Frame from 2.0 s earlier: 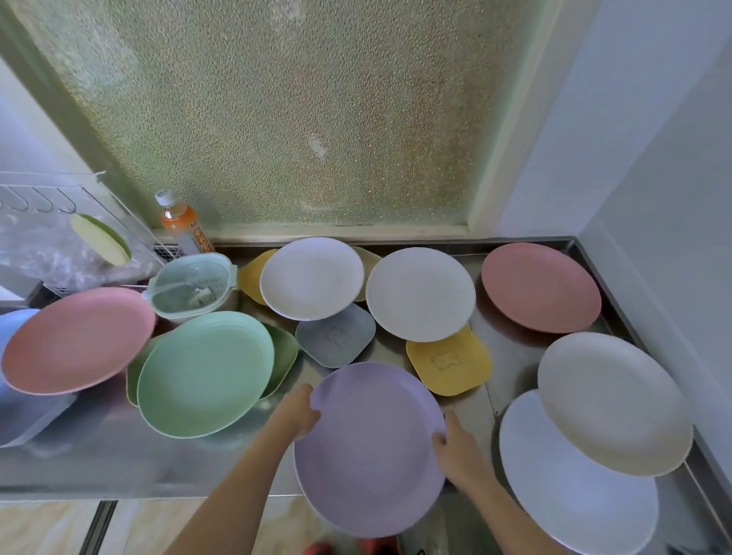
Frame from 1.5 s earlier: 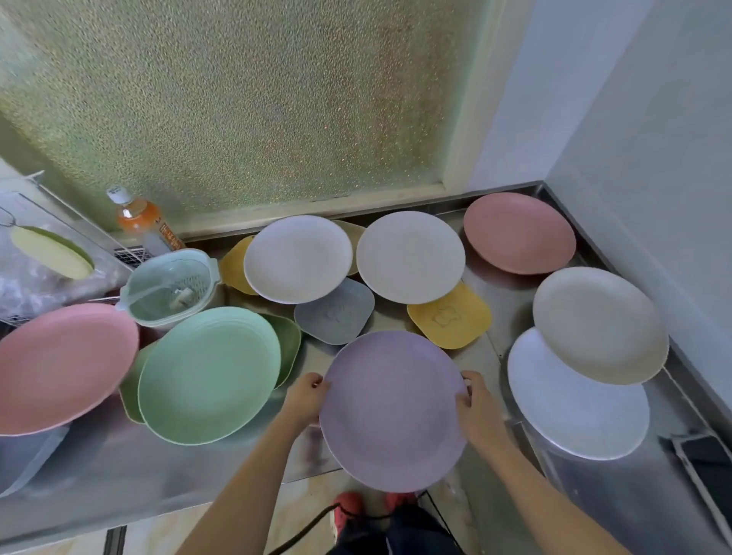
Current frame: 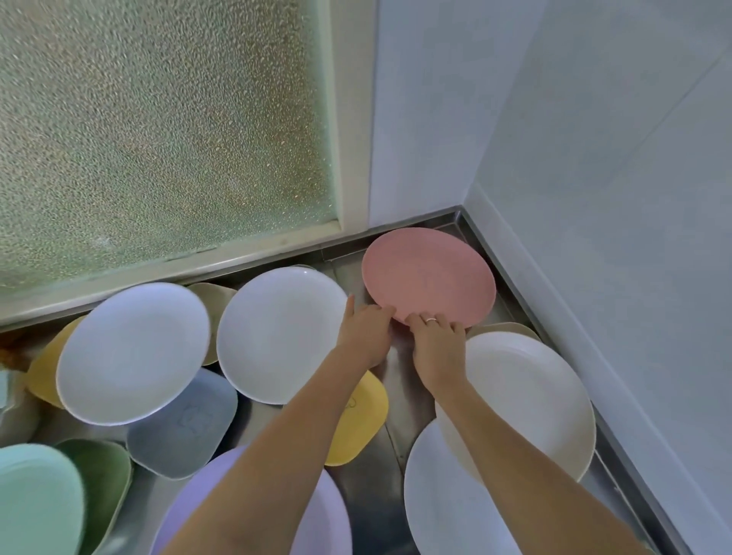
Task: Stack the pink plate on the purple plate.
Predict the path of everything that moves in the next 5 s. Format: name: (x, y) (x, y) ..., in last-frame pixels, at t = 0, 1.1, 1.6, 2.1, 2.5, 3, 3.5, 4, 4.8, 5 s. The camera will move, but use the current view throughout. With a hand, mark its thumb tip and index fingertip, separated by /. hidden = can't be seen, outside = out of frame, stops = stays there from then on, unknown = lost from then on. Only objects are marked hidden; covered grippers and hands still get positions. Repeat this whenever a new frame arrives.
purple plate: (257, 529) (257, 529) hidden hidden hidden hidden hidden hidden outside outside
salmon pink plate: (429, 278) outside outside outside outside outside outside outside outside (317, 552)
left hand: (386, 317)/(392, 311) outside/(134, 501) outside/(165, 503) outside/(171, 500) outside/(173, 502) outside/(181, 499) outside/(192, 503) (172, 550)/(185, 509) (162, 531)/(182, 528) outside/(176, 543)
right hand: (422, 332)/(413, 329) (322, 524)/(337, 470) outside/(354, 527) outside/(349, 519) outside/(355, 513) outside/(367, 525) outside/(363, 527) outside/(345, 533) outside/(342, 529) outside/(416, 526)

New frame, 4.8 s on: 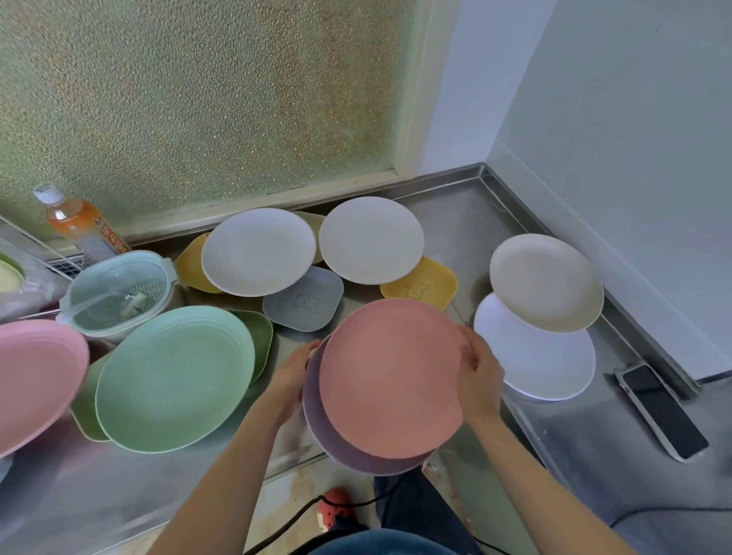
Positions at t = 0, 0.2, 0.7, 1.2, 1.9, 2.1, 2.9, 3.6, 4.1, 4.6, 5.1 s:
purple plate: (343, 441) (363, 422) (313, 372) (331, 409) (360, 465) (352, 429) (320, 360) (374, 388) (383, 388) (377, 386) (374, 386)
salmon pink plate: (395, 378) (428, 360) (387, 394) (370, 391) (382, 385) (416, 369) (482, 368) (450, 388) hidden hidden hidden
left hand: (320, 347)/(331, 348) (314, 380)/(316, 374) (314, 364)/(316, 378) (302, 375)/(317, 373) (317, 362)/(327, 340) (342, 388)/(318, 344) (236, 345)/(242, 335) (325, 363)/(319, 341) (320, 369)/(323, 354) (307, 364)/(312, 346) (311, 361)/(318, 348)
right hand: (465, 341)/(453, 326) (507, 343)/(500, 326) (462, 359)/(451, 344) (435, 380)/(436, 344) (450, 362)/(444, 343) (490, 352)/(484, 330) (562, 394)/(556, 364) (442, 363)/(436, 356) (442, 374)/(433, 361) (440, 364)/(431, 372) (436, 366)/(432, 358)

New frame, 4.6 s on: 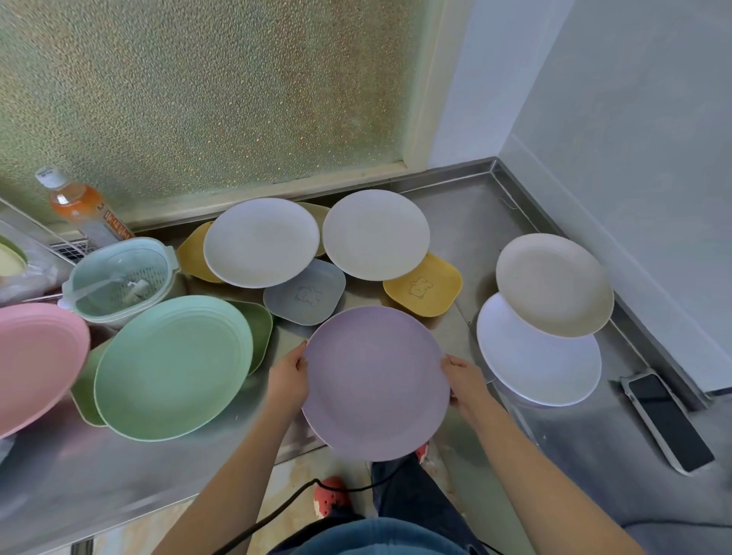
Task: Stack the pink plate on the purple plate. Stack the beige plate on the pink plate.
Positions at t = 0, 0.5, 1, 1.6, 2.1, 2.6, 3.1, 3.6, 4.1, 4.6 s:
purple plate: (375, 383) (372, 383) (372, 385) (388, 373) (402, 341) (409, 336) (400, 395) (389, 277) (417, 398) (417, 398)
beige plate: (555, 285) (555, 285) (555, 285) (555, 285) (555, 285) (534, 275) (407, 334) (404, 341) (379, 294) (379, 294)
left hand: (305, 358)/(311, 340) (310, 355)/(317, 342) (311, 361)/(306, 358) (319, 367)/(320, 371) (343, 357)/(342, 362) (363, 361)/(361, 366) (349, 350)/(354, 363) (353, 349)/(353, 333) (353, 347)/(347, 328) (241, 392)/(222, 376)
right hand: (440, 364)/(430, 371) (436, 366)/(433, 357) (434, 361)/(431, 348) (482, 346)/(477, 340) (527, 336)/(527, 316) (535, 316)/(527, 306) (438, 402)/(422, 391) (438, 360)/(432, 331) (438, 360)/(432, 340) (364, 356)/(351, 356)

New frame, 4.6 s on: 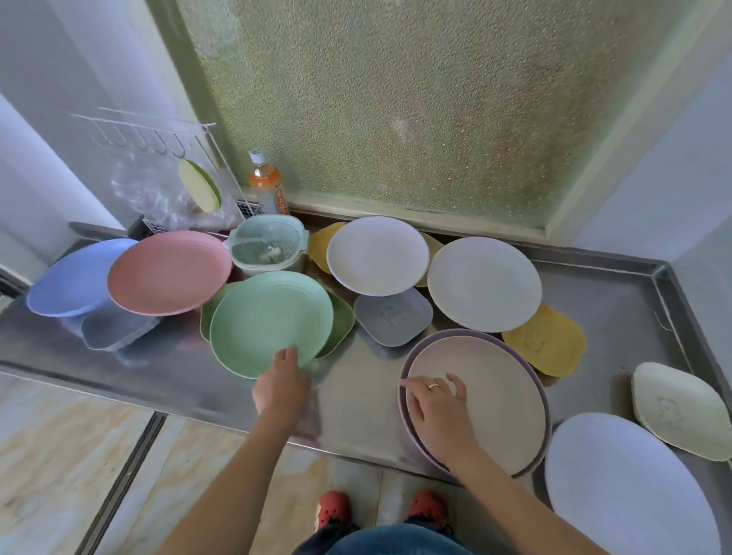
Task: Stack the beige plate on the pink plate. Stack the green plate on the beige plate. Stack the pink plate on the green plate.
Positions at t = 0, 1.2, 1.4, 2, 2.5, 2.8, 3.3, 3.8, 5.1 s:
green plate: (271, 323) (475, 391) (472, 401) (471, 406) (471, 392) stops
pink plate: (169, 272) (169, 272) (169, 272) (169, 272) (169, 272) (169, 272) (169, 272) (168, 271) (471, 390)
left hand: (302, 369)/(294, 349) (383, 435)/(414, 428) (400, 421)/(418, 425) (426, 387)/(424, 344) (407, 384)/(415, 340) (409, 377)/(413, 352) (188, 348)/(208, 311) (124, 303)/(116, 294) (411, 361)/(418, 335)
right hand: (414, 397)/(403, 390) (472, 474)/(465, 454) (455, 465)/(457, 462) (482, 420)/(494, 384) (490, 423)/(493, 399) (476, 396)/(468, 381) (274, 334)/(261, 322) (206, 292)/(220, 271) (553, 407)/(553, 388)

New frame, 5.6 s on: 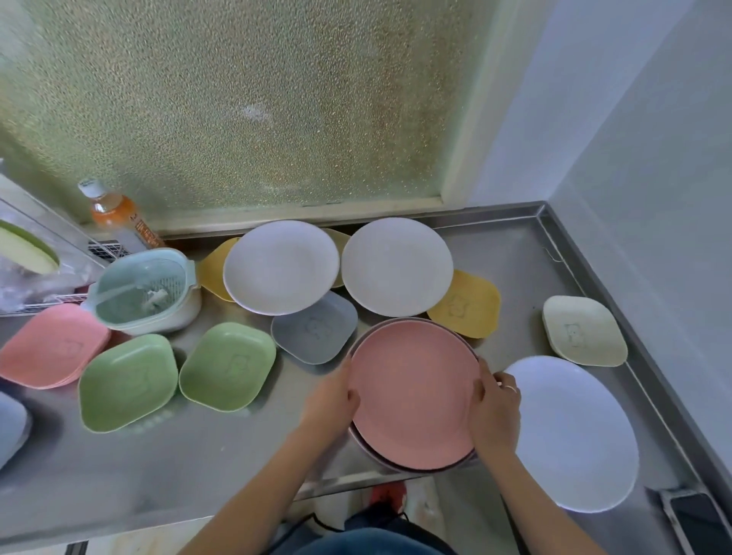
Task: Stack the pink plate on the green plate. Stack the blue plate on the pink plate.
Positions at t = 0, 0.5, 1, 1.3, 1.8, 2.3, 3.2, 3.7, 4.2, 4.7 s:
pink plate: (415, 395) (421, 395) (400, 394) (400, 394) (400, 394) (400, 394) (400, 394) hidden hidden hidden
blue plate: outside outside outside outside outside outside (260, 358) (397, 402) (409, 386) (435, 418)
left hand: (349, 389)/(354, 345) (368, 388)/(360, 355) (288, 390)/(293, 348) (82, 439)/(94, 391) outside outside (258, 351)/(253, 301) (346, 387)/(360, 346) (350, 380)/(360, 349) (362, 358)/(354, 366)
right hand: (483, 383)/(483, 357) (421, 392)/(426, 353) (349, 374)/(338, 345) (173, 390)/(153, 374) outside outside (402, 341)/(399, 341) (487, 397)/(489, 387) (478, 388)/(488, 364) (505, 448)/(521, 425)

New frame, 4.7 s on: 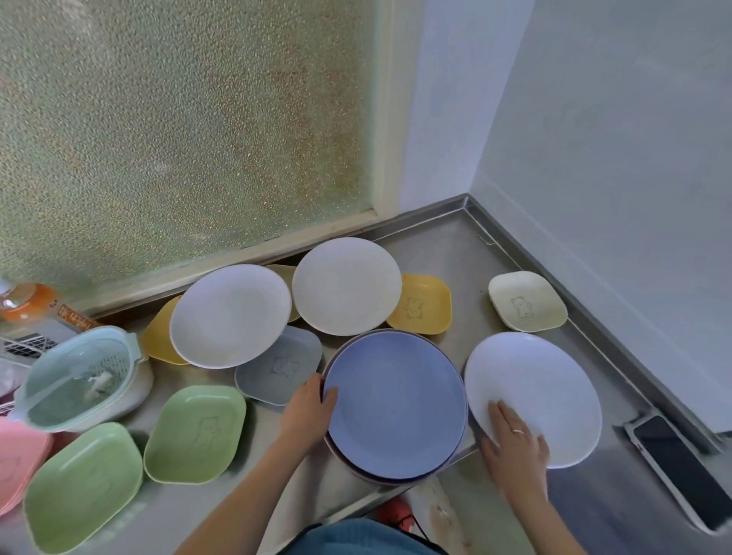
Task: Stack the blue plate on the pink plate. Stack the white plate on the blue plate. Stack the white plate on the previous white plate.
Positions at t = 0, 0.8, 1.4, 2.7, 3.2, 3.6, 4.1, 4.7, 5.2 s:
large white plate: (533, 398) (419, 372) (394, 398) (395, 405) (395, 405) (395, 405) (395, 405) hidden hidden
off-white plate: (347, 286) (347, 286) (347, 286) (347, 286) (349, 280) (370, 292) (395, 388) (389, 401) (392, 403)
left hand: (333, 383)/(328, 393) (315, 380)/(324, 393) (330, 382)/(338, 384) (328, 382)/(326, 387) (327, 386)/(324, 393) (319, 382)/(320, 391) (335, 365)/(334, 361) (333, 370)/(328, 348) (337, 373)/(335, 358)
right hand: (487, 429)/(496, 402) (437, 424)/(410, 406) (398, 474)/(379, 448) (387, 315)/(382, 299) (389, 291)/(397, 282) (423, 306)/(424, 282) (448, 351)/(435, 332) (445, 360)/(433, 339) (447, 360)/(437, 341)

